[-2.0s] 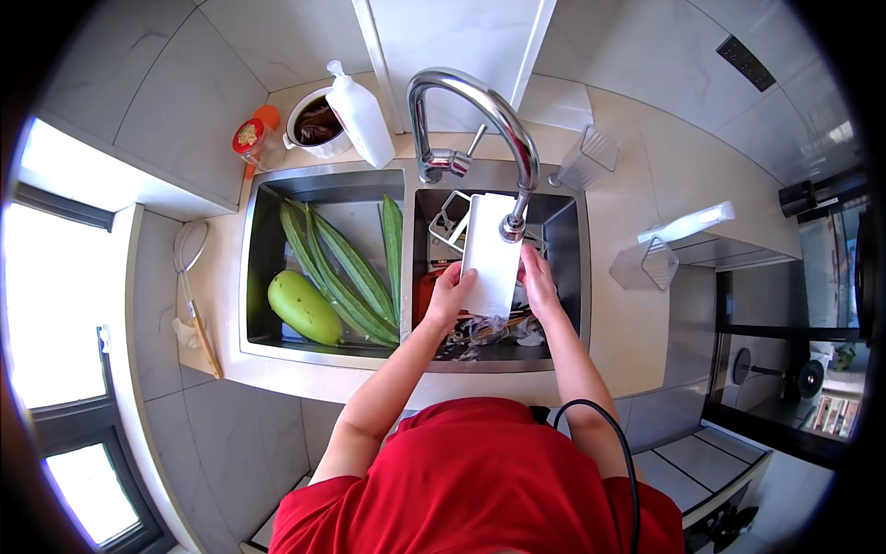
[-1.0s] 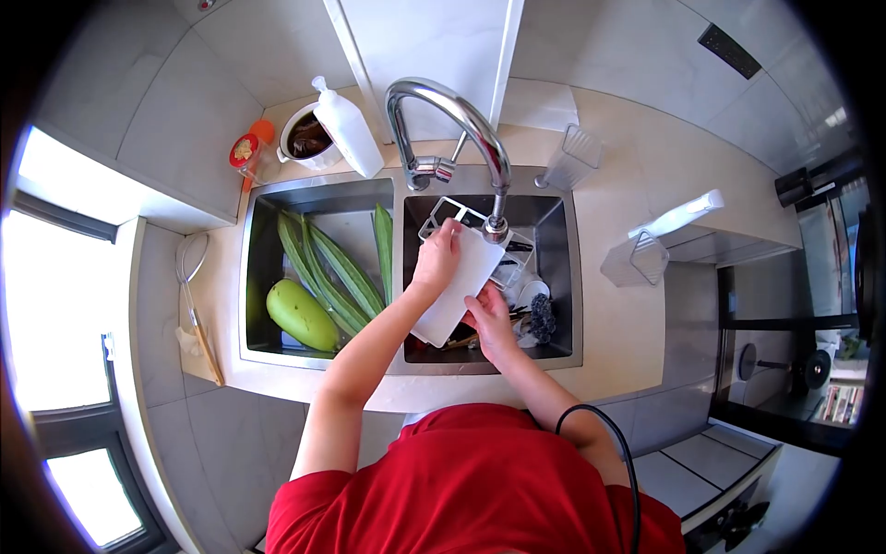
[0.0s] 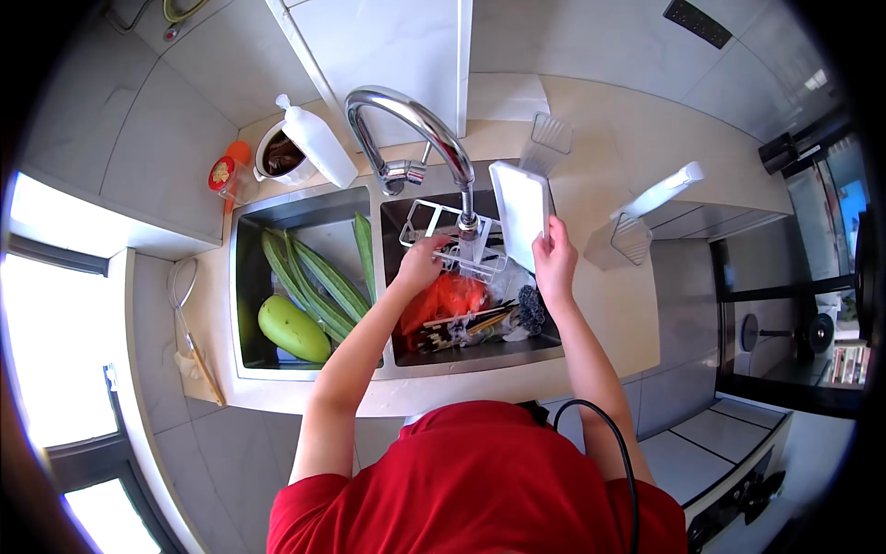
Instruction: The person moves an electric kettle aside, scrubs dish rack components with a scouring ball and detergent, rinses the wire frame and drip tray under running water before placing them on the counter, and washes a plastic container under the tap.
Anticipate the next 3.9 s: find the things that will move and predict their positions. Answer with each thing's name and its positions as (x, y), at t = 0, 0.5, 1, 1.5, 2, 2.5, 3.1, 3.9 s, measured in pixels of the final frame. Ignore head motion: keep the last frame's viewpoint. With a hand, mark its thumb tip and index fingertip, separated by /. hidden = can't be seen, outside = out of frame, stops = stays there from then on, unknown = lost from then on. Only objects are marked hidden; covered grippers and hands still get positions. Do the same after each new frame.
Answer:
white plastic drip tray: (521, 215) (519, 291) (524, 296) stops
white wire rack frame: (451, 238) (460, 238) (466, 234) (471, 240) (480, 277) (505, 255) (479, 299) (489, 269)
chrome gooseneck faucet: (419, 119) (419, 119) (419, 119) (423, 124) (430, 80) (418, 54) (406, 53) (406, 53)
left hand: (438, 260)/(446, 240) (440, 263)/(447, 253) (455, 179)/(452, 151) (474, 212)/(483, 179) (499, 131)/(493, 137) (485, 100)/(473, 101) (408, 259)/(413, 244) (393, 211)/(410, 217)
right hand: (538, 236)/(546, 217) (529, 285)/(539, 266) (478, 278)/(477, 258) (486, 266)/(484, 259) (492, 292)/(490, 283) (508, 271)/(508, 262) (515, 240)/(518, 250) (528, 259)/(521, 265)

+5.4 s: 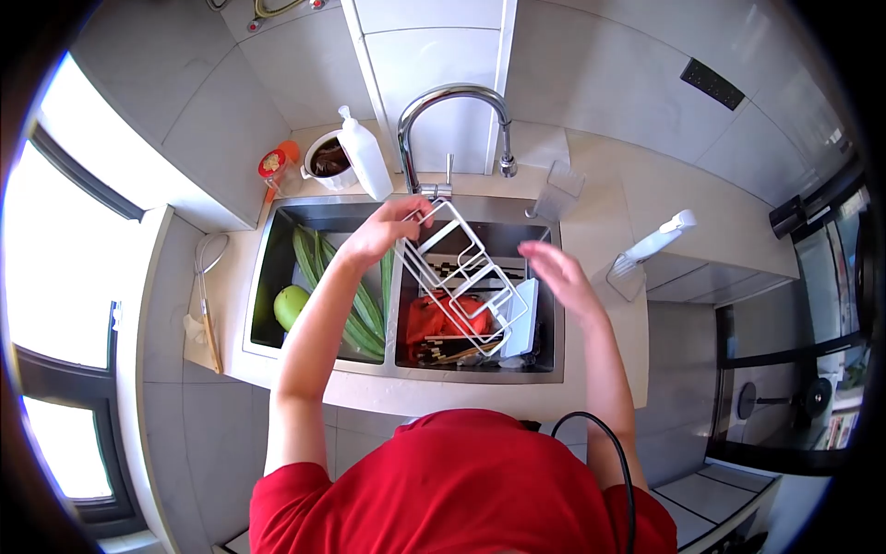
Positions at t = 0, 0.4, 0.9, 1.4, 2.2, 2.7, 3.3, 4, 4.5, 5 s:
white wire rack frame: (461, 277) (478, 285) (476, 271) (495, 279) (467, 280) (487, 287) (527, 321) (553, 327) (566, 213) (603, 77)
chrome gooseneck faucet: (448, 91) (448, 91) (448, 91) (448, 91) (448, 91) (448, 91) (455, 92) (377, 138) (358, 142) (358, 142)
left hand: (415, 236)/(428, 226) (475, 226)/(497, 211) (415, 286)/(423, 278) (426, 249)/(441, 246) (395, 233)/(406, 254) (420, 255)/(428, 268) (475, 106)/(481, 88) (384, 189)/(391, 176) (478, 227)/(471, 203) (558, 37)/(552, 39)
right hand: (532, 263)/(525, 243) (505, 237)/(479, 247) (516, 258)/(500, 251) (554, 254)/(547, 261) (541, 273)/(529, 289) (559, 279)/(552, 292) (594, 288)/(580, 305) (640, 282)/(623, 305) (673, 181)/(650, 197) (670, 63)/(666, 75)

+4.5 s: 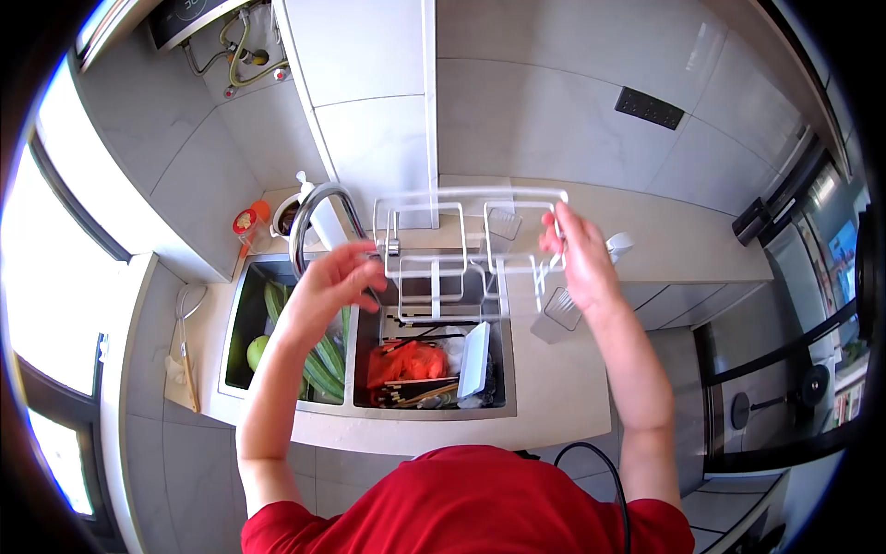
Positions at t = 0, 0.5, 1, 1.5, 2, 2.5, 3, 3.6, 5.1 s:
white wire rack frame: (468, 249) (519, 121) (496, 150) (483, 163) stops
left hand: (374, 264)/(378, 247) (466, 95)/(462, 98) (456, 136)/(452, 132) (451, 159)/(448, 150) (449, 154)/(445, 153) (448, 157)/(439, 149) (460, 211)/(458, 205) (450, 212)/(450, 214) (458, 208)/(446, 200)
right hand: (560, 203)/(544, 223) (577, 96)/(576, 109) (536, 136)/(538, 140) (518, 147)/(521, 152) (515, 152)/(517, 156) (512, 150)/(514, 155) (523, 184)/(523, 185) (511, 201)/(515, 199) (520, 194)/(520, 194)

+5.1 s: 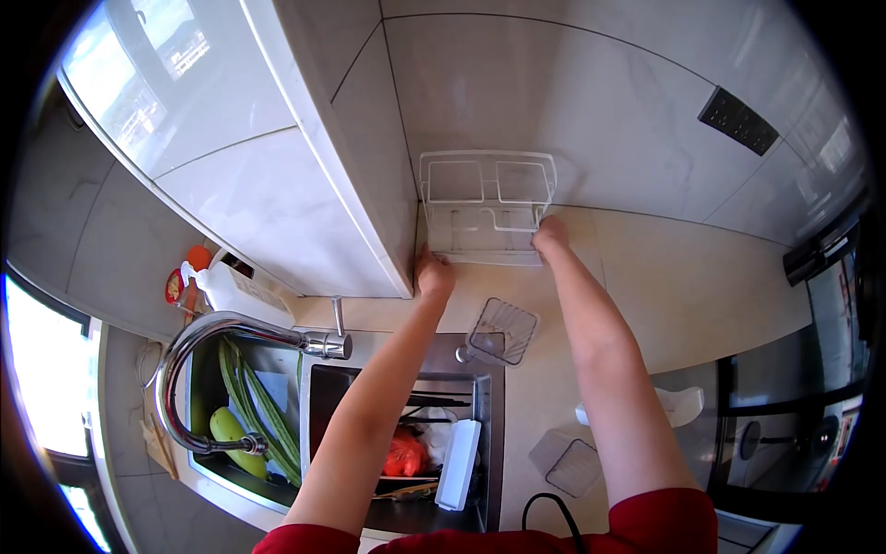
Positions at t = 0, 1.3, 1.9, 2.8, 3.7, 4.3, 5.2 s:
left hand: (444, 259)/(427, 243) (438, 280)/(440, 264) (386, 480)/(392, 470) (370, 506)/(377, 499) (371, 488)/(378, 481) (365, 433)/(378, 424) (443, 246)/(451, 248)
right hand: (539, 233)/(539, 232) (539, 224)/(539, 219) (496, 504)/(480, 481) (482, 380)/(481, 360) (493, 185)/(486, 179) (508, 172)/(497, 158) (500, 185)/(493, 180)

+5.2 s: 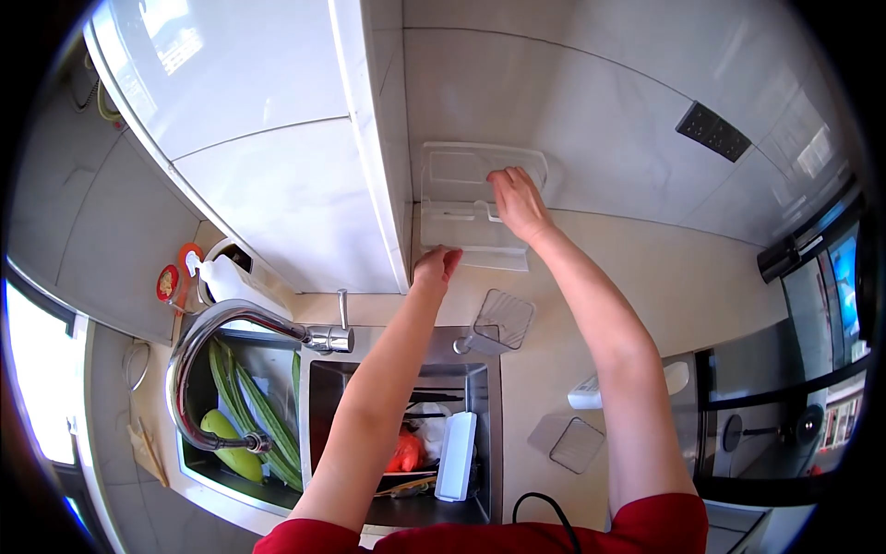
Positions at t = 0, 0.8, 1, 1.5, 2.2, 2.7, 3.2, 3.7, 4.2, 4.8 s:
white wire rack frame: (479, 197) (494, 182) (512, 160) (483, 199) (477, 200) stops
clear plastic container: (501, 321) (501, 321) (501, 321) (501, 321) (501, 321) (501, 321) (501, 321) (501, 321) (492, 327) (386, 450)
left hand: (440, 244)/(447, 246) (453, 238)/(456, 235) (464, 219)/(467, 219) (440, 250)/(448, 248) (445, 248)/(447, 244) (434, 259)/(419, 248) (440, 256)/(425, 241) (438, 263)/(427, 244) (401, 434)/(410, 430) (322, 509)/(344, 487)
right hand: (500, 186)/(494, 181) (517, 163)/(512, 157) (550, 134)/(545, 125) (504, 181)/(498, 178) (495, 193)/(490, 186) (528, 250)/(534, 248) (521, 239)/(519, 239) (520, 235)/(519, 233) (494, 332)/(500, 312) (395, 527)/(383, 521)

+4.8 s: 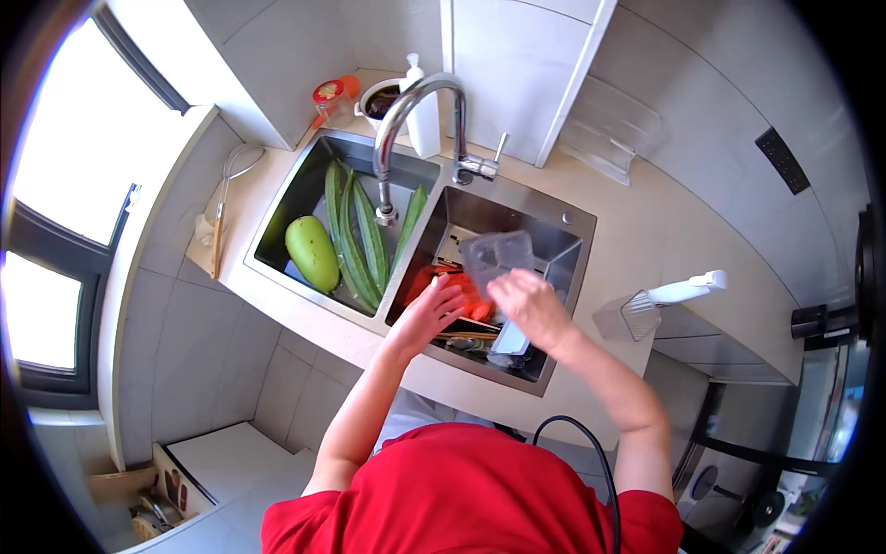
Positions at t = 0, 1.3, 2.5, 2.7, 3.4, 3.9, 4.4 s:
chrome gooseneck faucet: (415, 93) (502, 103) (498, 126) stops
clear plastic container: (497, 260) (446, 289) (495, 291) (499, 294) (489, 291) (466, 261) (468, 256)
left hand: (432, 280)/(450, 279) (416, 250)/(445, 272) (492, 258)/(510, 277) (494, 258)/(511, 277) (474, 254)/(491, 278) (457, 243)/(472, 258) (458, 232)/(465, 247)
right hand: (506, 300)/(499, 290) (503, 210)/(499, 213) (515, 173)/(507, 157) (526, 204)/(518, 189) (500, 160)/(503, 147) (551, 256)/(554, 243) (619, 327)/(627, 317)

